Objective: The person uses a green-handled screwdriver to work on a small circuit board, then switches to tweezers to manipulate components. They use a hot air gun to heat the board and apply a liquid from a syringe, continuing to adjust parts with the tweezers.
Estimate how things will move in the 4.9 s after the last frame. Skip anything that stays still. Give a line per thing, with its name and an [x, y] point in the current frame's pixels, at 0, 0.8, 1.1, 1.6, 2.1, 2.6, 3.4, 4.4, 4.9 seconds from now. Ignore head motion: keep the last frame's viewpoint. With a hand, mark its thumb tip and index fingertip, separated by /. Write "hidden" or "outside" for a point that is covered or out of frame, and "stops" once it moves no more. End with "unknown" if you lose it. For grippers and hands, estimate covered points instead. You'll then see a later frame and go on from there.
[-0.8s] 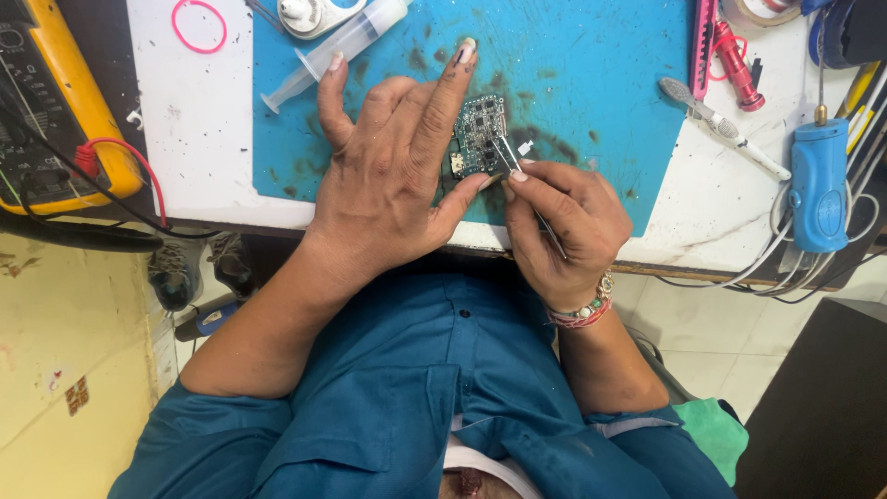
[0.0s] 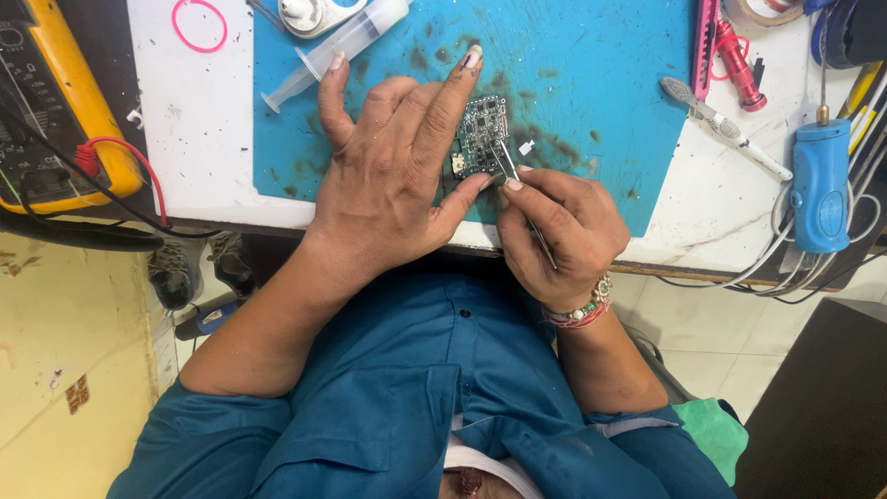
left hand: [484, 185]/[459, 67] [483, 184]/[460, 69] [484, 184]/[462, 69] [484, 184]/[467, 71] [486, 185]/[469, 74] stops

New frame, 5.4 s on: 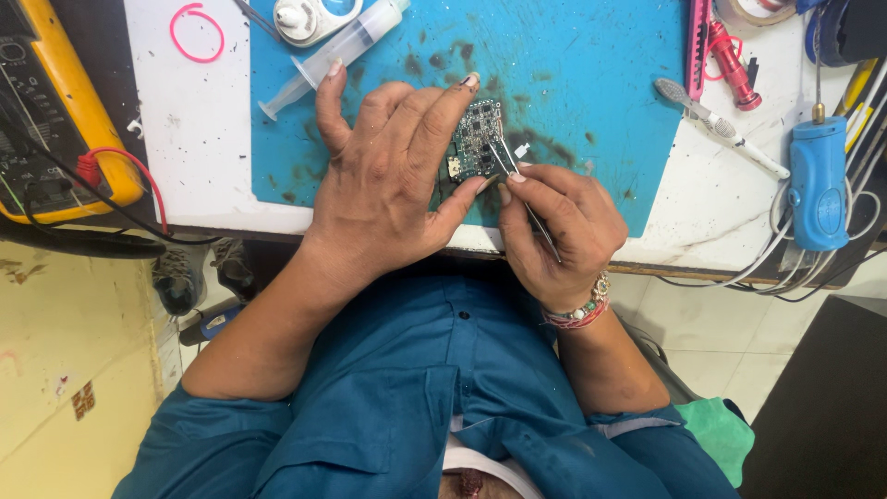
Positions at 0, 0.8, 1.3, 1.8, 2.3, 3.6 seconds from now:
metal tweezers: [525, 200] [620, 192] [643, 192] stops
white toothbrush with grey head: [722, 128] [722, 128] [724, 139] [608, 167] [508, 194] [505, 208]
left hand: [479, 187]/[464, 85] [483, 188]/[465, 86] [481, 194]/[467, 91] [480, 191]/[465, 96] [479, 191]/[457, 98] [484, 194]/[480, 76]
right hand: [505, 187]/[518, 180] [592, 176]/[613, 164] [728, 160]/[748, 125] [619, 207]/[620, 181] [519, 239]/[512, 192] [518, 251]/[507, 190]

